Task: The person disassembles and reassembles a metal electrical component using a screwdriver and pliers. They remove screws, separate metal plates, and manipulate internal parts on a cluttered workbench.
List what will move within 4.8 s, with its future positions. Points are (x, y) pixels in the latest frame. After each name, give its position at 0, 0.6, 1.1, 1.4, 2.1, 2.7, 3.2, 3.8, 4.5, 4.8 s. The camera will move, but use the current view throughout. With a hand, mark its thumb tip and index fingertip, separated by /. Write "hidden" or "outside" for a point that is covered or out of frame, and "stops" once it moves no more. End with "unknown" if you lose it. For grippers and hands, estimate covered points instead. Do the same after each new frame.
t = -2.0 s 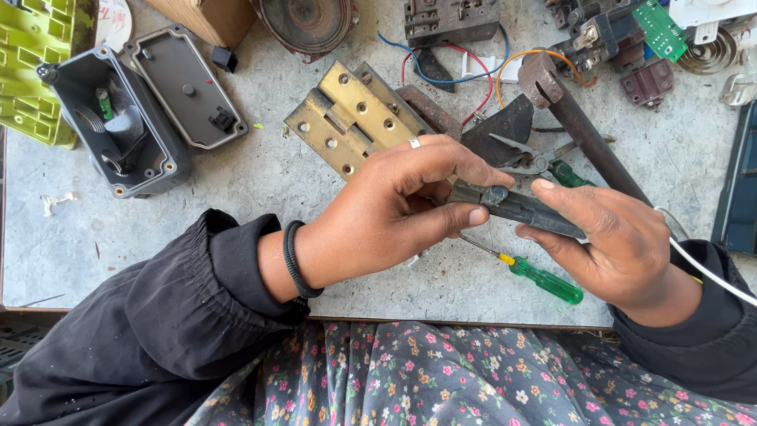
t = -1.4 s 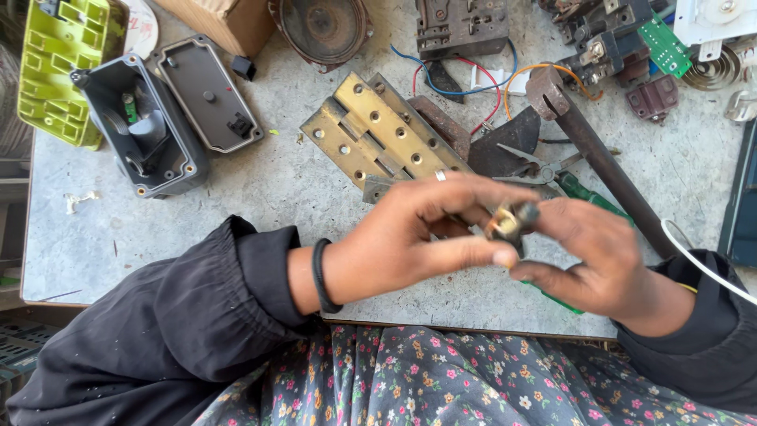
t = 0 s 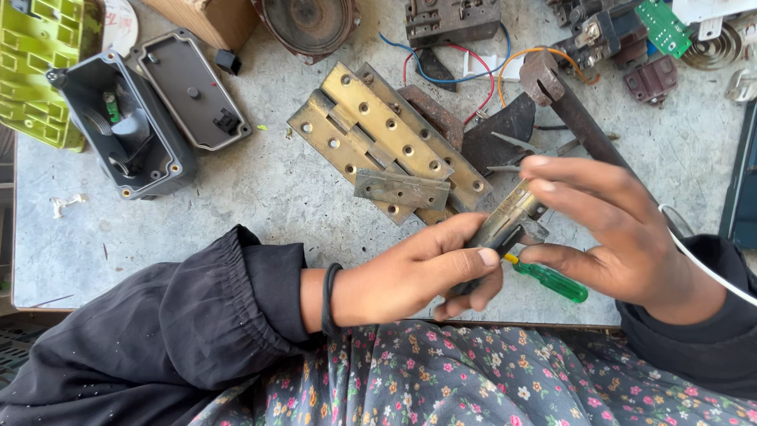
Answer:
dark metal barrel bolt with brass rod: (502, 230) (491, 250) (498, 256) (500, 258) (494, 255) (497, 259) (491, 270) (490, 280) (497, 278) (499, 291)
left hand: (491, 253)/(504, 263) (496, 278)/(518, 247) (498, 284)/(515, 268) (503, 288)/(519, 258) (495, 289)/(515, 238) (501, 286)/(526, 254) (496, 291)/(513, 278) (500, 305)/(519, 297) (496, 308)/(517, 304) (496, 319)/(516, 312)
right hand: (527, 257)/(541, 189) (525, 275)/(521, 215) (521, 300)/(521, 230) (513, 264)/(523, 237) (529, 238)/(519, 217) (526, 262)/(525, 235) (515, 277)/(508, 247) (508, 305)/(501, 271) (504, 320)/(488, 289) (510, 340)/(490, 321)

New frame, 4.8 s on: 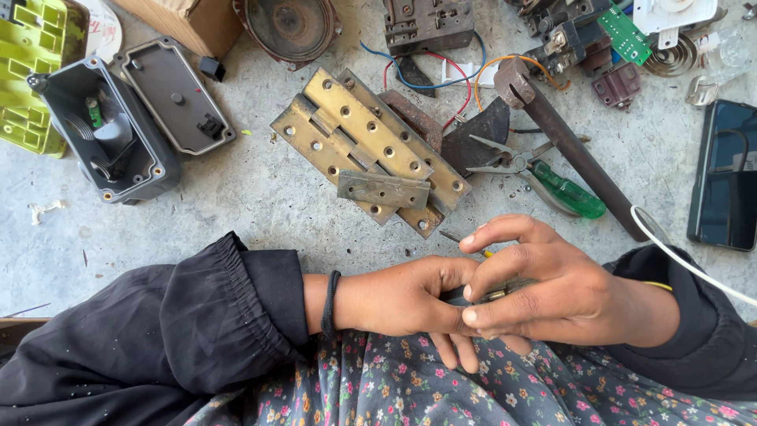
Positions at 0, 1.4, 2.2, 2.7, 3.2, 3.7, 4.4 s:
dark metal barrel bolt with brass rod: (485, 292) (515, 223) (514, 230) (517, 232) (516, 246) (504, 274) (480, 238)
left hand: (483, 320)/(502, 312) (484, 267)/(482, 313) (481, 270)/(485, 315) (482, 279)/(505, 310) (487, 301)/(513, 298) (472, 236)/(519, 270) (472, 256)/(493, 226)
right hand: (496, 339)/(477, 322) (543, 231)/(542, 200) (546, 237)/(531, 210) (554, 229)/(535, 209) (559, 228)/(526, 222) (536, 277)/(507, 269) (536, 358)/(499, 209)

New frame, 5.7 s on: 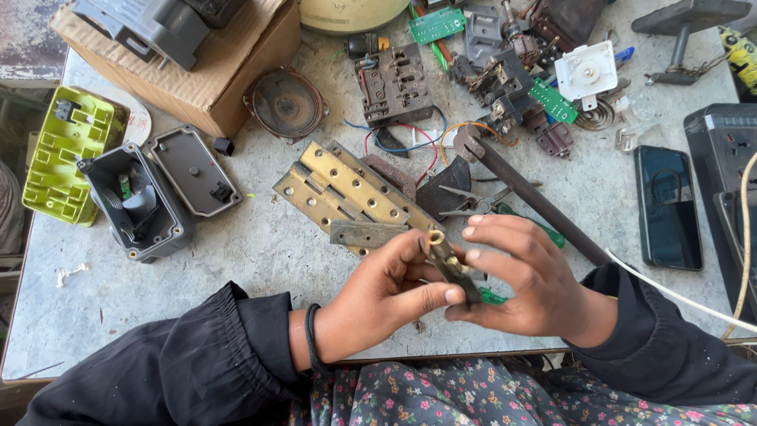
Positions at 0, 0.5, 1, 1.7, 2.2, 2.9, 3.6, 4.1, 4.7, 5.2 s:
dark metal barrel bolt with brass rod: (454, 270) (438, 244) (438, 244) (443, 246) (440, 239) (447, 242) (444, 255) (446, 255) (444, 252) (447, 261)
left hand: (452, 293)/(457, 256) (440, 266)/(435, 224) (444, 266)/(438, 225) (440, 266)/(450, 221) (438, 258)/(442, 206) (440, 262)/(437, 222) (437, 272)/(434, 229) (440, 273)/(438, 233) (442, 273)/(445, 233) (446, 281)/(450, 226)
right hand: (448, 312)/(475, 253) (478, 271)/(493, 254) (487, 285)/(493, 266) (486, 305)/(487, 285) (491, 297)/(491, 273) (508, 259)/(487, 256) (506, 272)/(503, 256) (500, 273)/(501, 255) (492, 263)/(508, 222) (469, 278)/(472, 252)

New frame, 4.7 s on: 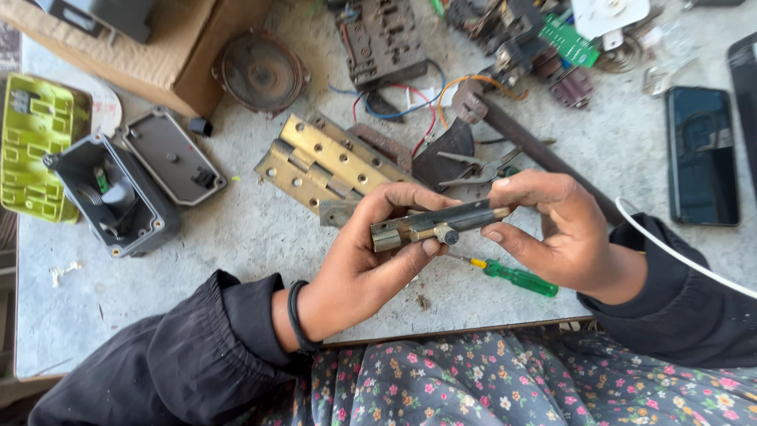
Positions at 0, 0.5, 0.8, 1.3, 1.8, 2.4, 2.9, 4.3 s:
dark metal barrel bolt with brass rod: (435, 224) (438, 234) (440, 242) (533, 120) outside outside hidden hidden
left hand: (433, 246)/(435, 203) (438, 255)/(440, 195) (442, 263)/(441, 194) (456, 298)/(471, 238) (455, 357)/(490, 342) (455, 335)/(486, 321) (462, 317)/(490, 302) (462, 316)/(491, 301)
right hand: (489, 232)/(505, 187) (464, 250)/(463, 222) (460, 261)/(461, 224) (558, 145)/(527, 137) outside outside outside outside

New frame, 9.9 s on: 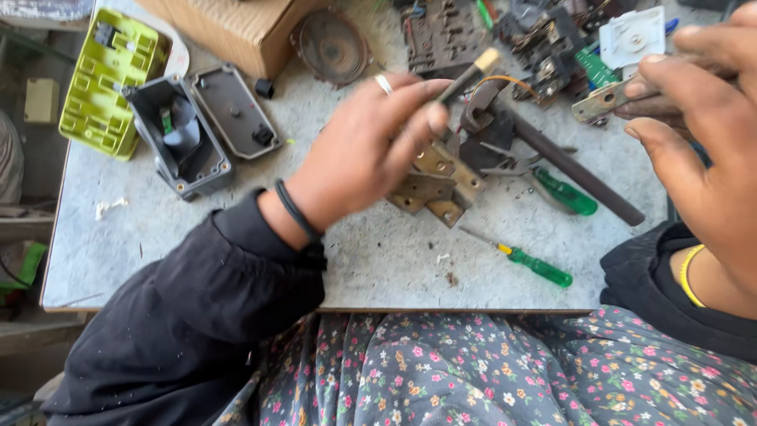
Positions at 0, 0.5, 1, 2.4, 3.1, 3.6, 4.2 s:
dark metal barrel bolt with brass rod: (455, 89) (406, 119) (423, 92) (408, 96) (459, 149) (459, 163) (464, 164)
brass latch plate: (615, 98) (583, 115) (467, 154) (456, 145) (450, 136) stops
left hand: (440, 126)/(440, 91) (397, 102)/(391, 97) (459, 161)/(461, 120) (406, 112)/(407, 73) (445, 136)/(457, 126) (451, 166)/(468, 114) (449, 175)/(469, 120)
right hand: (606, 139)/(623, 84) (587, 130)/(584, 99) (502, 157)/(482, 152) (474, 158)/(467, 129) (489, 171)/(499, 130) (468, 184)/(480, 141) (473, 185)/(488, 141)

